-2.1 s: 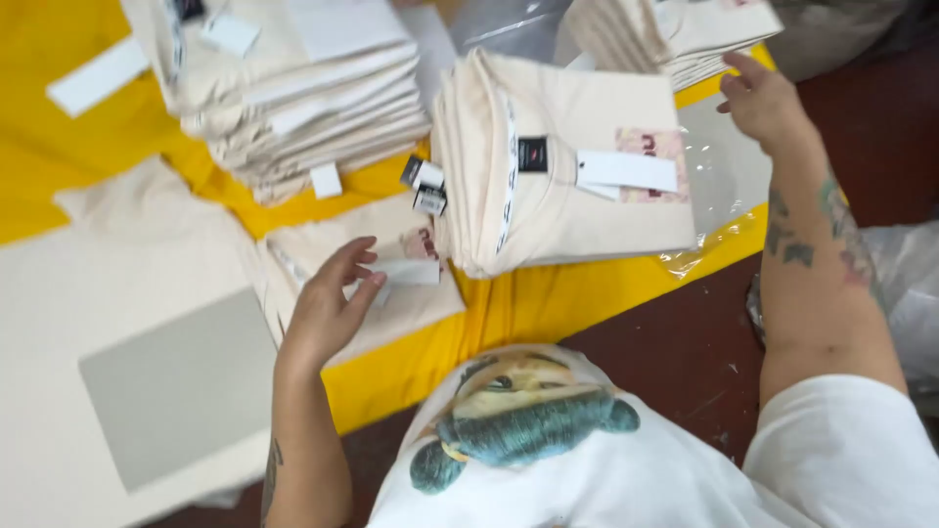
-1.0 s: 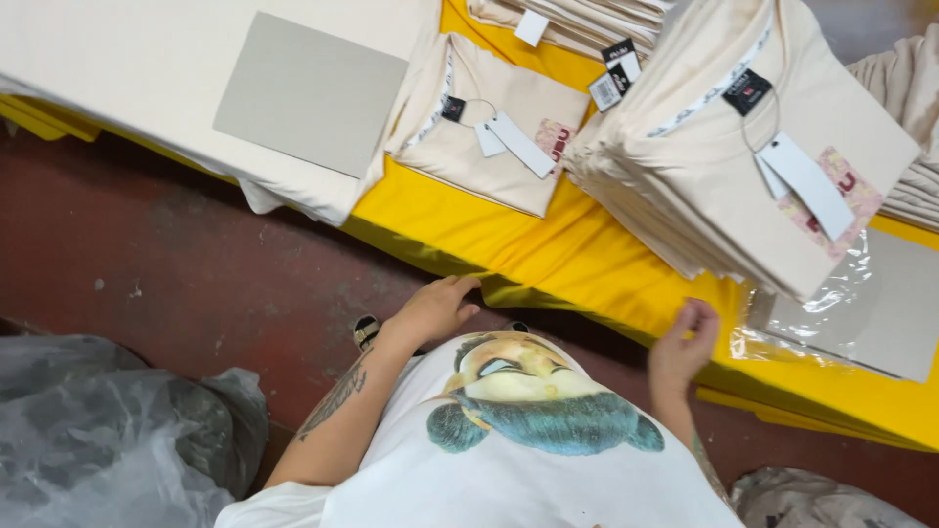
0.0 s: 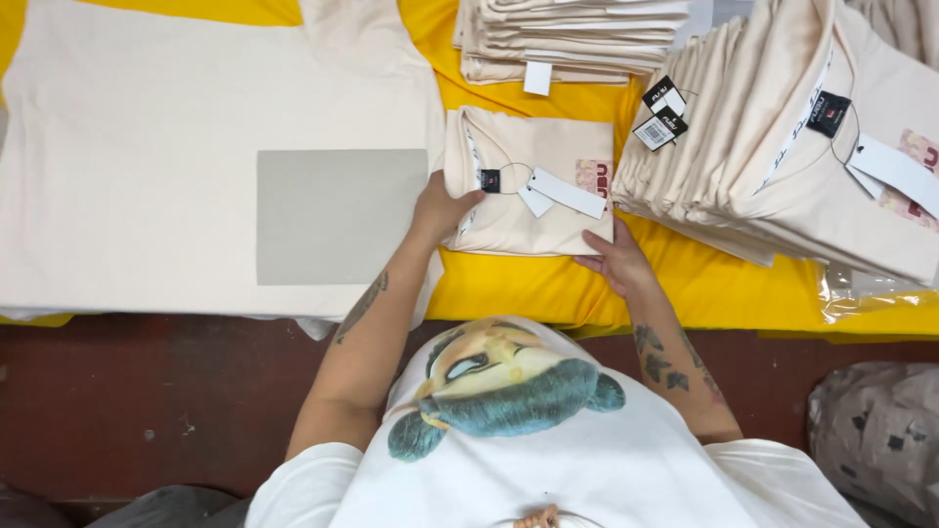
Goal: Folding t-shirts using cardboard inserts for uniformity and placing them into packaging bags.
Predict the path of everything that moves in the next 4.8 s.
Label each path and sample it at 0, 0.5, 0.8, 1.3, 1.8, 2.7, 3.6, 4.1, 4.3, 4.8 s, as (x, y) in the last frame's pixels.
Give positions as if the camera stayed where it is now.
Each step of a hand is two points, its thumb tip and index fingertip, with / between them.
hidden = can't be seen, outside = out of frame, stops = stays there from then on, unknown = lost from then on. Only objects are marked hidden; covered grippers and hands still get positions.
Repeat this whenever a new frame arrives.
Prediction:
folded cream t-shirt with white tags: (528, 183) (477, 92) outside outside outside outside hidden hidden hidden hidden
grey cardboard insert: (340, 216) (340, 216) (340, 216) (340, 216) (340, 216) (340, 216) (324, 218) (319, 214) (319, 215) (306, 207)
left hand: (487, 191)/(447, 171) (389, 130)/(375, 97) outside outside outside (220, 135)/(218, 125) (254, 215)/(256, 216) (246, 209)/(248, 214) (245, 209)/(246, 213) (254, 206)/(259, 212)
right hand: (583, 230)/(602, 210) (564, 184)/(590, 146) (605, 120)/(607, 94) (585, 199)/(579, 190) (564, 214)/(560, 206) (450, 256)/(447, 249) (428, 295)/(451, 277) (432, 174)/(436, 162) (434, 165)/(435, 169) (390, 264)/(398, 265)

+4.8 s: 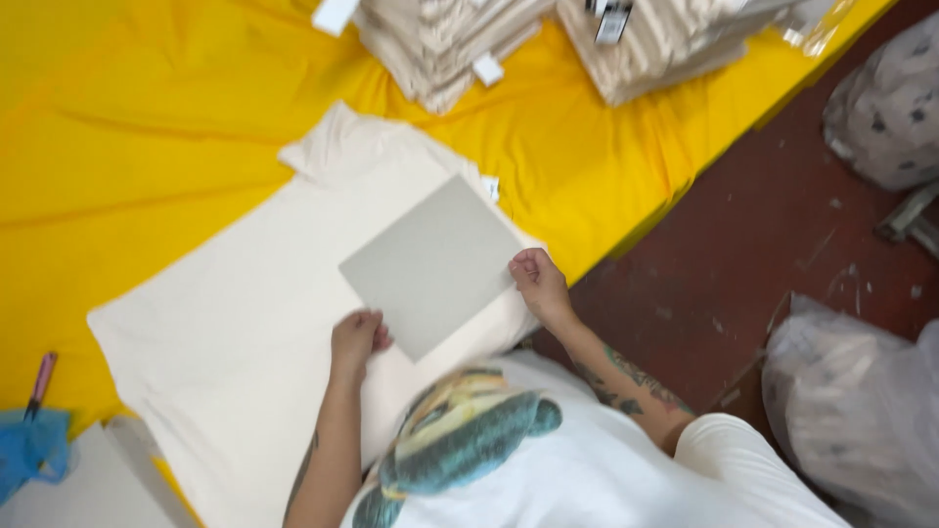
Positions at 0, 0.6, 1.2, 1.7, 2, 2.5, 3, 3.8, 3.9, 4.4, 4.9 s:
cream t-shirt with black barcode tag: (315, 315) (314, 300) (321, 299) (321, 297) (330, 297) (335, 303) (340, 354) (351, 347) (355, 345) (360, 353) (335, 348)
grey cardboard insert: (434, 267) (438, 260) (444, 262) (449, 247) (430, 237) (430, 237) (430, 237) (430, 237) (430, 237) (450, 195) (484, 249)
left hand: (379, 314)/(383, 318) (378, 309)/(382, 316) (385, 308)/(388, 315) (387, 302)/(390, 309) (345, 217)/(326, 212) (357, 175)/(340, 160) (380, 276)/(384, 264) (162, 510)/(150, 495) (151, 455)/(148, 449) (130, 412)/(114, 408) (131, 407)/(122, 406)
right hand: (515, 264)/(518, 260) (543, 276)/(542, 263) (430, 278)/(428, 247) (426, 268)/(425, 237) (430, 272)/(425, 239) (432, 258)/(426, 227) (465, 235)/(452, 232) (471, 237)/(463, 219) (474, 242)/(453, 240) (469, 207)/(486, 191) (466, 153)/(467, 138)

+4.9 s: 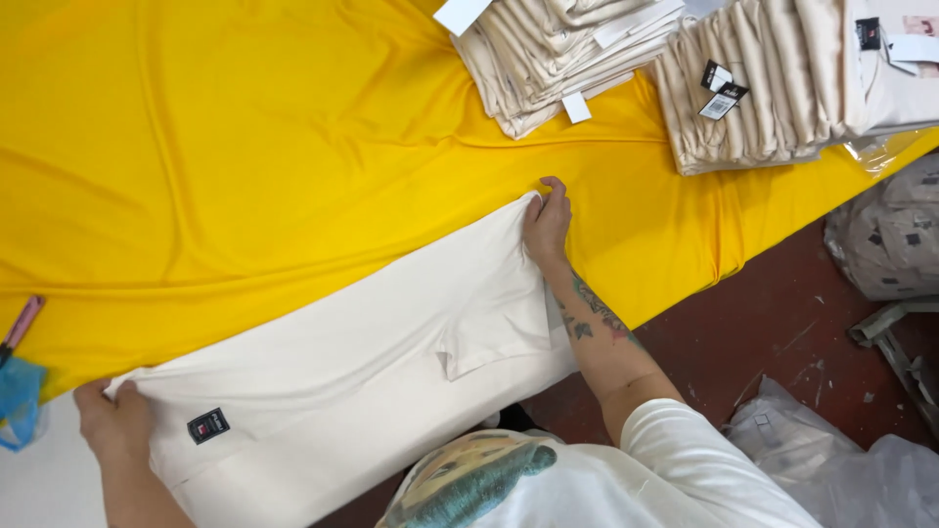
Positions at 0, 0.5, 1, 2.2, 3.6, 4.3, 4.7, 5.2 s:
cream t-shirt with black barcode tag: (359, 367) (362, 341) (362, 339) (385, 344) (353, 342) (348, 344) (346, 347) (356, 345)
grey cardboard insert: (556, 311) (536, 263) (576, 203) stops
left hand: (120, 387)/(109, 383) (108, 331)/(77, 314) (476, 330)/(491, 305) (514, 305)/(515, 306) (128, 430)/(98, 418) (225, 370)/(236, 358) (245, 360)/(250, 359) (479, 455)/(473, 434)
right hand: (540, 196)/(544, 181) (525, 159)/(527, 142) (558, 303)/(574, 293) (524, 302)/(523, 263) (463, 284)/(466, 243) (458, 288)/(461, 247) (454, 289)/(460, 248) (463, 287)/(473, 246)

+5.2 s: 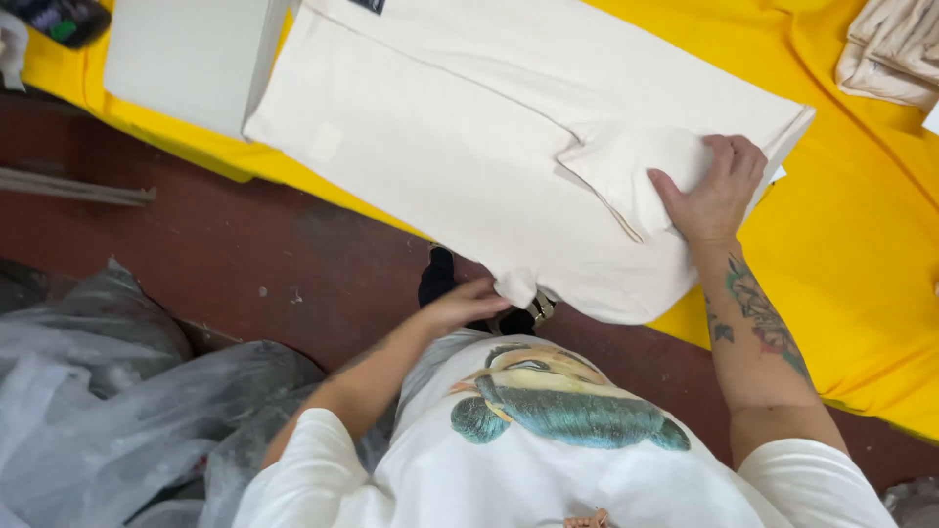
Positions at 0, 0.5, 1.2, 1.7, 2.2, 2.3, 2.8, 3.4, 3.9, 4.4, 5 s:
cream t-shirt with black barcode tag: (514, 125) (545, 134) (566, 90) (572, 94) (556, 95) (533, 94) (520, 98) (531, 100) (520, 91) (517, 93) (541, 79)
left hand: (507, 305)/(511, 290) (545, 305)/(545, 284) (682, 73)/(705, 96) (701, 192)/(731, 163) (697, 104)/(719, 86) (684, 93)/(684, 34) (381, 170)/(414, 142) (307, 13)/(300, 7) outside (489, 51)/(506, 41) (694, 119)/(694, 117)
right hand: (652, 167)/(706, 140) (685, 180)/(711, 168) (718, 193)/(722, 174) (710, 243)/(730, 257) (714, 175)/(727, 151) (718, 175)/(724, 152) (726, 159)/(726, 143) (736, 168)/(728, 160) (725, 165)/(719, 158) (720, 148)/(717, 150) (733, 128)/(729, 136)

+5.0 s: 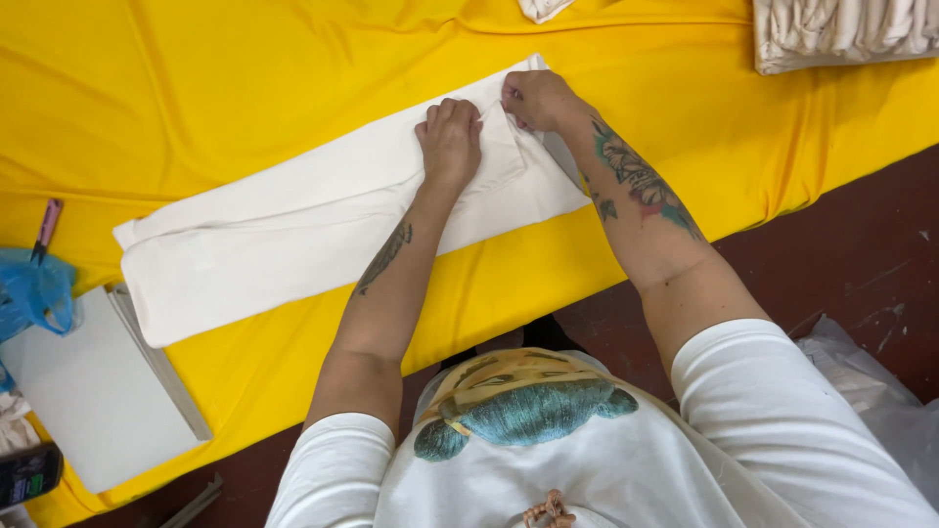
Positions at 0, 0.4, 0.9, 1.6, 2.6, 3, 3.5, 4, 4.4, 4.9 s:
cream t-shirt with black barcode tag: (352, 202) (343, 216) (363, 216) (353, 211) (510, 158) (535, 155) (544, 144) (547, 139) (536, 135) (544, 132)
left hand: (476, 122)/(475, 121) (475, 126)/(475, 124) (206, 245)/(158, 241) (151, 280)/(139, 265) (641, 146)/(660, 92) (472, 216)/(460, 209) (475, 243)/(481, 238) (501, 195)/(501, 157) (504, 100)/(500, 78) (546, 55)/(540, 51)
right hand: (506, 103)/(510, 109) (529, 130)/(525, 118) (442, 227)/(443, 182) (393, 295)/(382, 244) (480, 285)/(480, 255) (655, 184)/(697, 161) (698, 134)/(704, 132) (692, 9)/(695, 22) (680, 50)/(699, 60) (686, 103)/(708, 93)

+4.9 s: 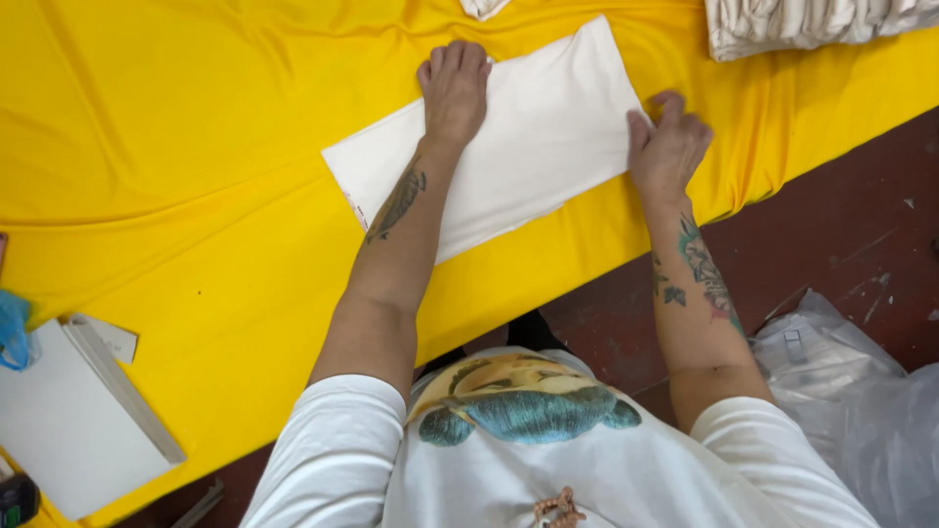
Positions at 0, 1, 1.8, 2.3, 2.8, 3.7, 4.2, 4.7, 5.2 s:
cream t-shirt with black barcode tag: (491, 147) (554, 150) (412, 213) (420, 224) (428, 231) (423, 226) stops
left hand: (488, 66)/(482, 62) (439, 244)/(494, 187) (337, 313)/(334, 304) (360, 162)/(359, 165) (401, 167)/(409, 157) (414, 166)/(431, 148) (490, 246)/(487, 250) (483, 242)/(483, 247) (431, 155)/(443, 153)
right hand: (634, 113)/(656, 101) (598, 114)/(568, 105) (532, 153)/(545, 139) (490, 235)/(487, 232) (466, 232)/(475, 240) (468, 238)/(486, 222) (487, 297)/(502, 281) (505, 277)/(508, 269) (482, 251)/(489, 246)

